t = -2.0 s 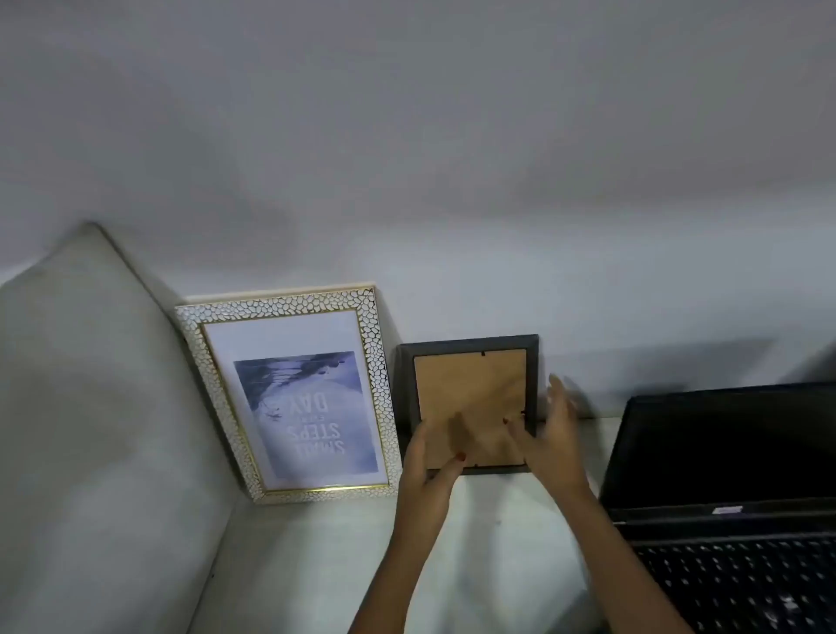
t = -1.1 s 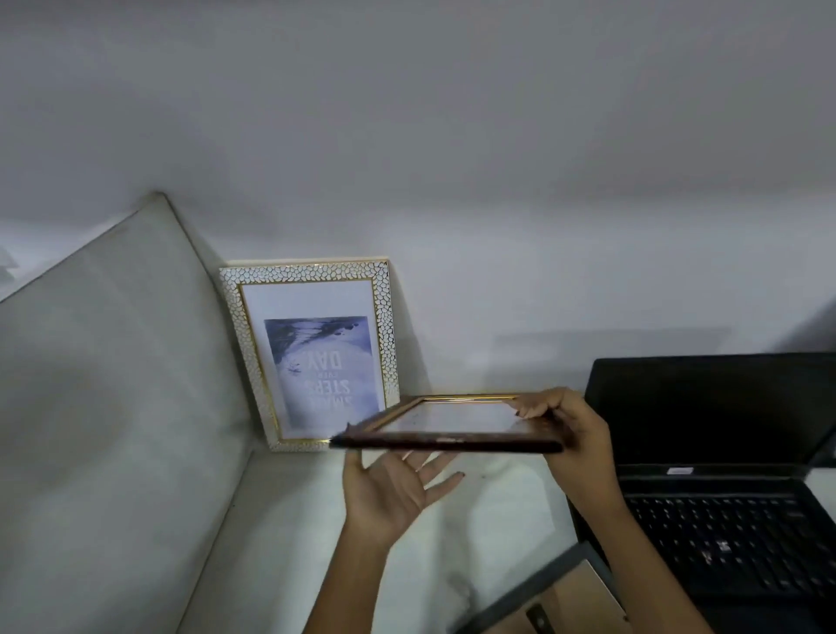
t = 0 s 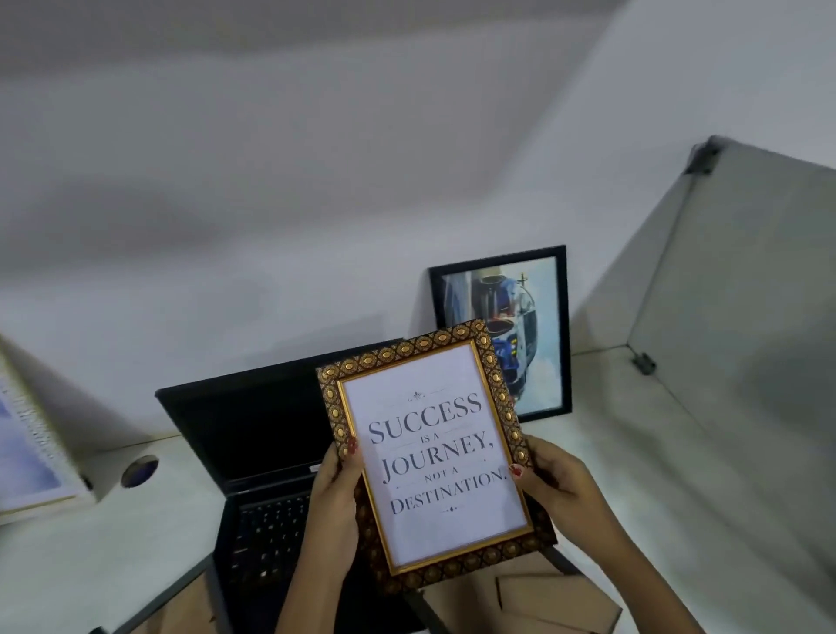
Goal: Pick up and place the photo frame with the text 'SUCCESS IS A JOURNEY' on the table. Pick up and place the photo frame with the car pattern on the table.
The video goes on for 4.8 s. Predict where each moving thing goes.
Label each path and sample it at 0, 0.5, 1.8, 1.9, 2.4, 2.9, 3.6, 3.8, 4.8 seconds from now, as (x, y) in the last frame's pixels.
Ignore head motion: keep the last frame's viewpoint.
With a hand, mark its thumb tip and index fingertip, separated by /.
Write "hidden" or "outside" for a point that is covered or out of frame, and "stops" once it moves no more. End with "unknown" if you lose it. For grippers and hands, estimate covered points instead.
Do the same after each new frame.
ornate brown-gold 'SUCCESS IS A JOURNEY' frame: (434, 455) (478, 423) (471, 346) (471, 347) (469, 345) (476, 341) stops
black frame with car picture: (507, 329) (507, 329) (601, 333) (598, 334) (590, 345) (568, 391) (200, 447) (157, 455) (198, 446)
white-gold 'SMALL STEPS' frame: (23, 451) (23, 451) (23, 451) (23, 451) (23, 451) (23, 451) (23, 451) (23, 451) (1, 449)
left hand: (362, 449)/(366, 424) (426, 420)/(430, 397) (424, 334)/(433, 333) (424, 335)/(435, 336) (451, 349)/(418, 349) (500, 408)/(483, 386) (17, 533)/(103, 511) outside outside
right hand: (507, 467)/(494, 444) (551, 348)/(575, 326) (652, 336)/(657, 318) (649, 337)/(650, 323) (643, 345)/(642, 330) (642, 384)/(646, 364) (207, 503)/(237, 439) (56, 518)/(69, 478) (100, 466)/(85, 460)

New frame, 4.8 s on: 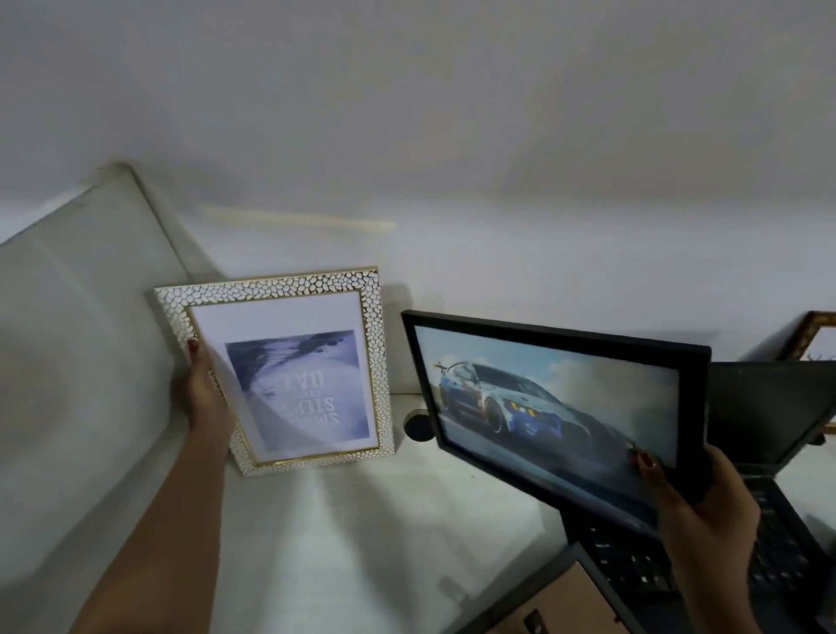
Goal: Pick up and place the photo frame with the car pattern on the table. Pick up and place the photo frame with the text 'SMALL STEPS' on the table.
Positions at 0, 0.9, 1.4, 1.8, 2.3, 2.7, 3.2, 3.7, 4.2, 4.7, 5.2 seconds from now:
black frame with car picture: (549, 422) (384, 388) (369, 379) (366, 379) (313, 384) stops
white-gold 'SMALL STEPS' frame: (290, 374) (295, 488) (290, 477) (286, 478) (340, 489) (570, 492) outside outside outside outside outside
left hand: (199, 343)/(222, 337) (152, 486)/(176, 464) (147, 471)/(175, 441) (146, 474)/(173, 449) (188, 488)/(233, 455) (423, 528)/(474, 506) outside/(804, 619) outside outside outside outside
right hand: (635, 454)/(656, 449) (445, 393)/(452, 380) (430, 386)/(436, 371) (431, 399)/(450, 375) (525, 544)/(521, 510) outside/(767, 564) outside outside outside outside outside

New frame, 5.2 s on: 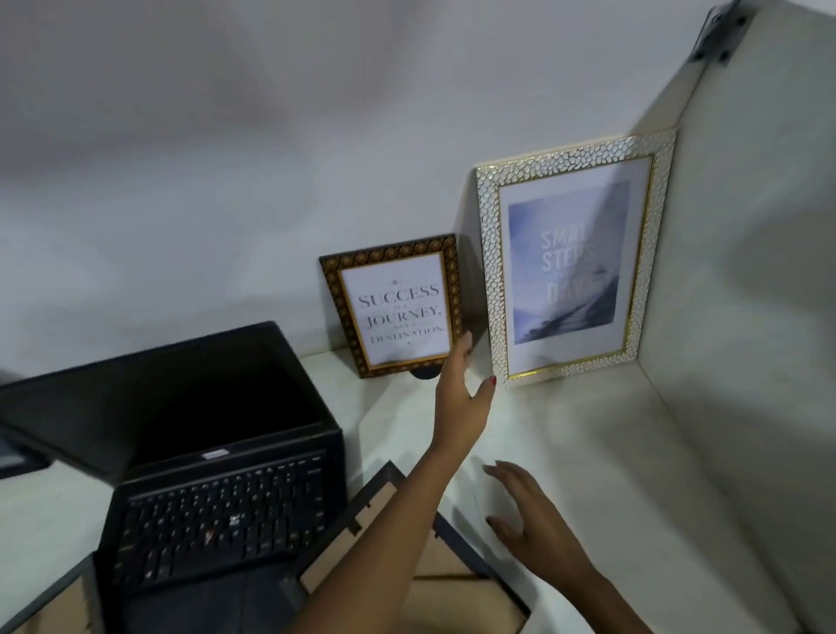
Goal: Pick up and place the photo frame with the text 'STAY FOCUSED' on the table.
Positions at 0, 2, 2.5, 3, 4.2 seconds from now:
brown 'STAY FOCUSED' frame: (421, 569) outside outside outside outside
small dark 'GREAT THINGS' frame: (59, 607) (59, 607) (59, 607) (59, 607) outside
left hand: (492, 381)/(475, 338) outside outside outside outside
right hand: (486, 518)/(481, 467) outside outside outside outside/(72, 602)

